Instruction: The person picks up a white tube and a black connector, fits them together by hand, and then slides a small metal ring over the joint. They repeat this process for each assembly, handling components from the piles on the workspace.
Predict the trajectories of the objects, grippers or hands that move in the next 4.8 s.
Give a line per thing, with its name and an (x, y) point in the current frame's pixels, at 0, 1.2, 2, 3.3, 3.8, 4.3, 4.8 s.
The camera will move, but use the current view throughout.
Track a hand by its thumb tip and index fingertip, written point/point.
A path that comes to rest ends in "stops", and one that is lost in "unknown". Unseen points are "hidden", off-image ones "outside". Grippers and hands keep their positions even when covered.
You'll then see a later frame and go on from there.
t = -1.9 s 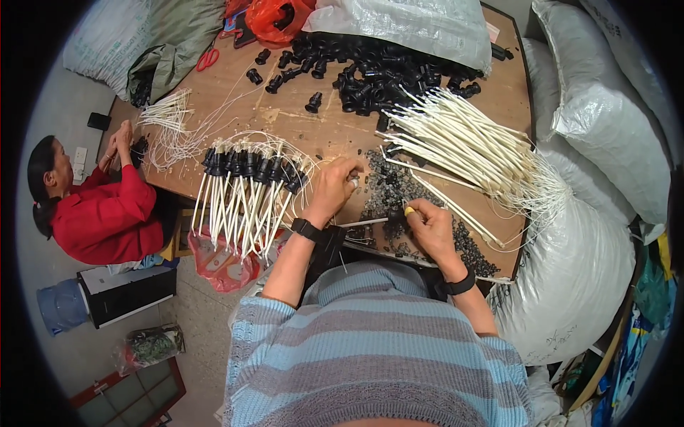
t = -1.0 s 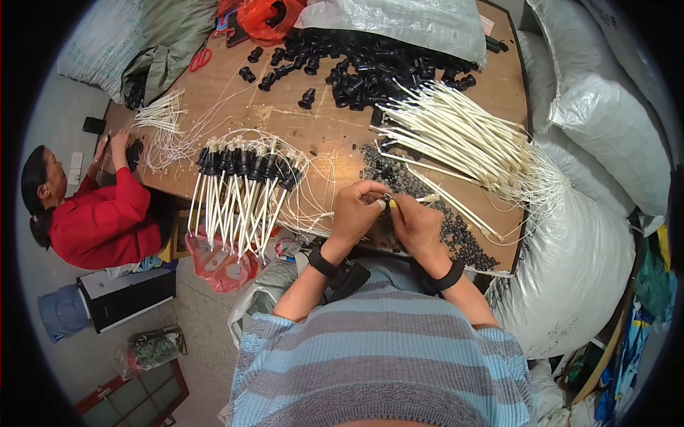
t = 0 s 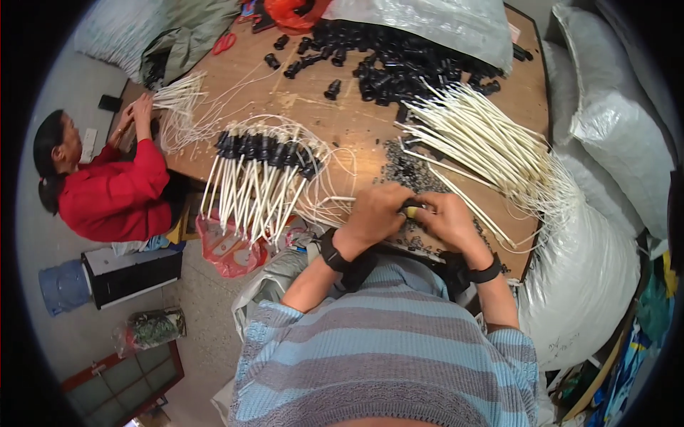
white tube with wire: (466, 201) (452, 195) (419, 202) (385, 204) (374, 214) (381, 221) (395, 216)
black plastic connector: hidden hidden (381, 183) (399, 202) (391, 215) (403, 220) (413, 213)
left hand: (399, 212)/(410, 197) (367, 122)/(366, 112) (383, 181)/(396, 180) (383, 208)/(404, 188) (391, 206)/(394, 203) (364, 185)/(368, 173) (402, 200)/(415, 195)
right hand: (415, 212)/(416, 200) (469, 218)/(474, 212) (442, 215)/(442, 192) (412, 208)/(410, 198) (407, 214)/(401, 200) (414, 209)/(412, 204) (417, 198)/(417, 195)

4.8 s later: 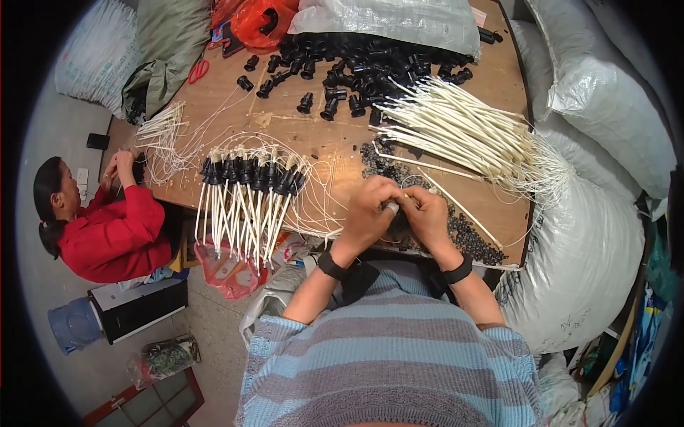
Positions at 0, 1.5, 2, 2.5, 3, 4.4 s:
white tube with wire: (383, 219) (385, 211) (305, 188) hidden hidden hidden
black plastic connector: (400, 213) (404, 208) (311, 185) hidden hidden hidden
white tube with wire: (458, 206) (458, 206) (458, 206) (436, 185) (420, 173) (361, 198)
black plastic connector: (329, 108) (329, 108) (329, 108) (329, 108) (345, 148) (368, 194)
left hand: (387, 202)/(399, 196) (393, 215)/(400, 201) (307, 192)/(307, 177) (322, 138)/(323, 115) (342, 154)/(346, 136) (362, 204)/(371, 187)
right hand: (402, 198)/(402, 195) (405, 216)/(409, 204) (412, 182)/(411, 175) (442, 201)/(445, 190) (440, 197)/(437, 187) (398, 208)/(395, 201)

